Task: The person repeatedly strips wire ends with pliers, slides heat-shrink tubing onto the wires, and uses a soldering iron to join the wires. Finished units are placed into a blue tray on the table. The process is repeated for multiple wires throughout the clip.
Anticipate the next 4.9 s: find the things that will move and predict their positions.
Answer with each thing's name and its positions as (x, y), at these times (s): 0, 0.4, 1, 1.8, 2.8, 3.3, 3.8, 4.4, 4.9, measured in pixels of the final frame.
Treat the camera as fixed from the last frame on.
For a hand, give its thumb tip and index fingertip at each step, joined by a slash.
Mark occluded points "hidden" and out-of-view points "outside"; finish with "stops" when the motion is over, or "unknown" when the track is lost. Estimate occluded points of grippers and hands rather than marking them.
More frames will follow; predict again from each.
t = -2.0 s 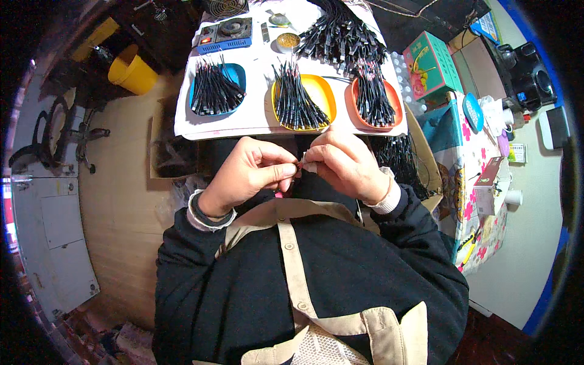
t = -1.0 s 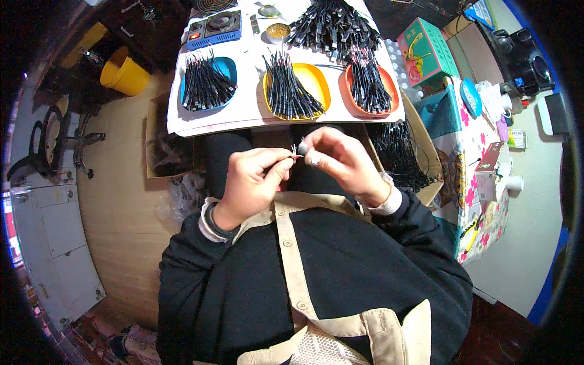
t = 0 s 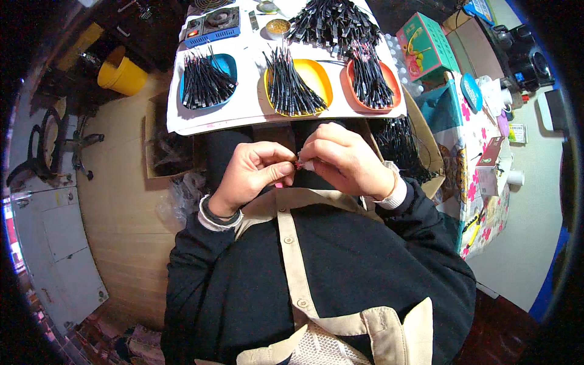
black multi-lead cable assembly: (297, 166) (292, 175) (298, 163) (296, 175) (292, 108) (231, 121) (230, 116) (227, 110) (214, 130)
left hand: (292, 168)/(298, 166) (285, 177)/(293, 173) (291, 164)/(297, 161) (287, 171)/(298, 166) (284, 109)/(287, 103) (269, 30)/(269, 31) (276, 33)/(275, 33) (241, 19)/(238, 15) (209, 21)/(209, 19)
right hand: (314, 168)/(309, 160) (319, 167)/(313, 147) (311, 160)/(308, 154) (308, 171)/(310, 160) (319, 124)/(314, 116) (305, 145)/(302, 145) (302, 146)/(299, 145) stops

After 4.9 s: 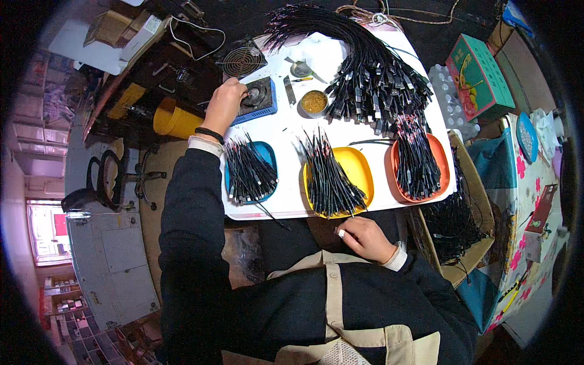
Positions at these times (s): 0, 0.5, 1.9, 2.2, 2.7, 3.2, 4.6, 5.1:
black multi-lead cable assembly: (265, 209) (259, 210) (448, 204) hidden hidden hidden hidden hidden
short black connector cable: hidden hidden hidden (254, 155) (248, 148) (223, 161) (331, 248) (329, 262)
short black connector cable: hidden hidden hidden hidden (330, 174) (334, 175) (336, 249) (331, 262)
left hand: (244, 94)/(242, 92) (246, 95)/(245, 92) (260, 178)/(260, 172) (252, 136)/(246, 138) (249, 133)/(245, 134) (218, 145)/(217, 145) (326, 245)/(333, 238) (320, 254)/(333, 250)
right hand: (343, 235)/(342, 231) (342, 235)/(342, 231) (459, 192)/(464, 195) (453, 199)/(456, 202) (336, 166)/(345, 163) (335, 165)/(343, 162) (341, 246)/(339, 235) (345, 255)/(342, 246)

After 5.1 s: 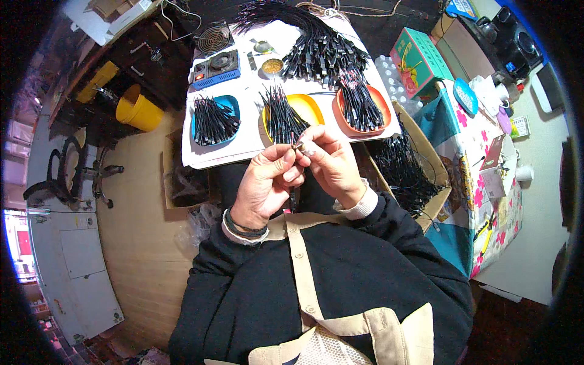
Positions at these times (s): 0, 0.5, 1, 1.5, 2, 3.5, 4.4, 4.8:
short black connector cable: (294, 160) (299, 164) (314, 159) (307, 145) (301, 148) (291, 225) (269, 170) (250, 168)
short black connector cable: (296, 160) (302, 162) (316, 159) (307, 145) (301, 148) hidden hidden hidden
short black connector cable: hidden hidden hidden (365, 105) (340, 136) (293, 223) hidden hidden
long black USB cable: hidden hidden hidden hidden hidden hidden (306, 17) (325, 7)
left hand: (285, 152)/(296, 147) (292, 160)/(302, 157) (311, 164)/(314, 157) (305, 146)/(309, 146) (300, 138)/(306, 130) (288, 225)/(298, 226) (266, 177)/(274, 179) (248, 171)/(259, 174)
right hand: (308, 146)/(303, 141) (309, 149)/(305, 147) (321, 147)/(313, 147) (370, 96)/(374, 97) (344, 122)/(348, 120) (296, 217)/(287, 213) (323, 31)/(325, 27) outside

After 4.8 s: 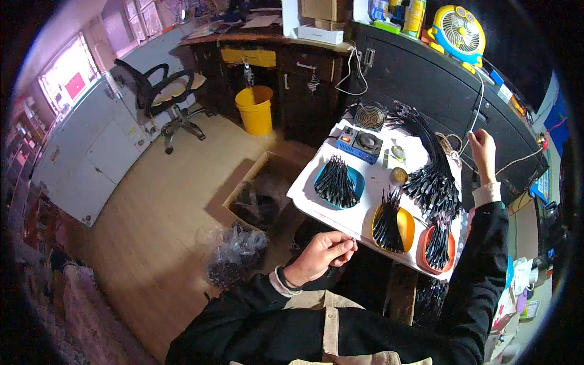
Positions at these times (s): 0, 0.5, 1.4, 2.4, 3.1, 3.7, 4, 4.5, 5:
short black connector cable: (352, 241) (350, 240) (360, 249) (375, 269) (375, 278) (378, 284) (376, 281) (375, 277) (369, 276)
long black USB cable: (459, 153) (348, 262) (373, 250) (381, 265) (377, 278) hidden hidden hidden hidden
left hand: (350, 243)/(355, 250) (349, 211)/(363, 211) (360, 252)/(365, 255) (371, 273)/(377, 269) (370, 281)/(377, 283) (372, 287)/(376, 286) (372, 282)/(376, 283) (370, 281)/(374, 282) (365, 280)/(368, 282)
right hand: (470, 132)/(474, 138) (353, 274)/(358, 273) (385, 245)/(384, 243) (385, 268)/(384, 264) (387, 279)/(382, 271) (381, 281)/(377, 274) (386, 275)/(377, 268) (389, 269)/(385, 267) (411, 265)/(411, 270)

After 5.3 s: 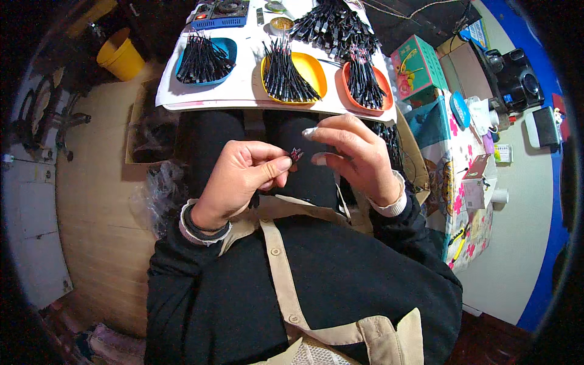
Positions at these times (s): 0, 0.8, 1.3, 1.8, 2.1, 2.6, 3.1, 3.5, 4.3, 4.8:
short black connector cable: (296, 156) (295, 147) (299, 158) (296, 165) (293, 175) (290, 178) (285, 180) (294, 187) (297, 184) (301, 185)
left hand: (288, 161)/(294, 164) (288, 156)/(290, 150) (294, 166)/(295, 159) (288, 170)/(293, 167) (286, 177)/(291, 177) (280, 178)/(287, 177) (277, 179)/(284, 178) (286, 190)/(293, 185) (287, 183)/(290, 181) (293, 182)/(305, 180)
right hand: (321, 158)/(313, 136) (313, 151)/(314, 136) (307, 157)/(304, 162) (305, 170)/(305, 150) (305, 178)/(305, 168) (319, 168)/(317, 144) (315, 164)/(315, 148) (305, 193)/(306, 183) (308, 182)/(302, 184) (310, 187)/(316, 174)

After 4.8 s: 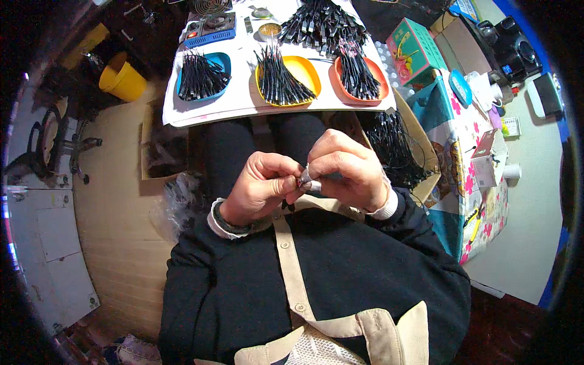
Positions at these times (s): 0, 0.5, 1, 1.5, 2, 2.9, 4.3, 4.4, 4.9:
short black connector cable: (299, 182) (304, 136) (287, 60) (225, 102) (225, 108) (200, 118) (305, 72) (386, 91) (416, 114)
left hand: (293, 180)/(304, 178) (300, 141)/(303, 143) (277, 60)/(280, 58) (261, 36)/(263, 35) (263, 38)/(263, 38) (205, 24)/(206, 22) (297, 47)/(300, 40) (300, 56)/(300, 45) (207, 90)/(207, 87)
right hand: (308, 183)/(311, 171) (312, 144)/(315, 131) (322, 72)/(316, 65) (299, 94)/(294, 93) (299, 96)/(293, 94) (298, 100)/(292, 99) (312, 105)/(309, 109) (399, 104)/(387, 106) (417, 124)/(418, 132)

